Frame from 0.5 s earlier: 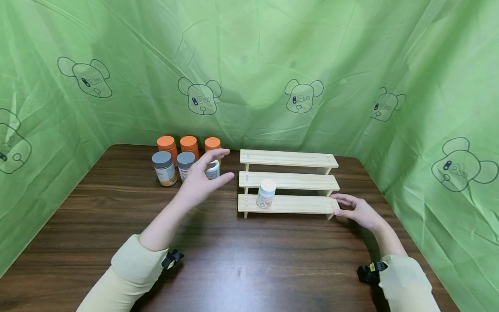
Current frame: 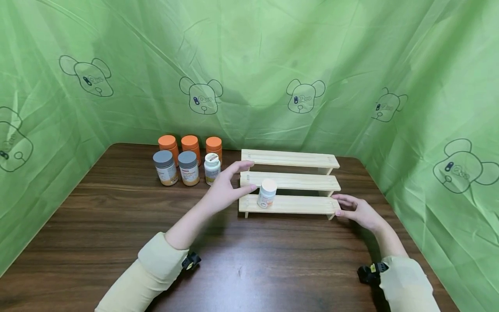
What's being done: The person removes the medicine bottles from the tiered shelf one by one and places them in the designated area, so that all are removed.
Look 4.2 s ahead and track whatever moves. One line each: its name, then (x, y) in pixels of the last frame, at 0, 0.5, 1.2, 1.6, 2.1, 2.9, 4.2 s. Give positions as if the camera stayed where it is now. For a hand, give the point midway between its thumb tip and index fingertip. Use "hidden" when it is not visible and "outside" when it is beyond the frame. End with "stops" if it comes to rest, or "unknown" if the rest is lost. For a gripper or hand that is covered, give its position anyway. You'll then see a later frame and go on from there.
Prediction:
small white medicine bottle with pale cap: (267, 193) (267, 193) (267, 194) (267, 194) (266, 196) (250, 195) (216, 190)
left hand: (253, 175) (263, 185) (268, 189) (267, 188) (265, 188) (249, 186) (212, 184)

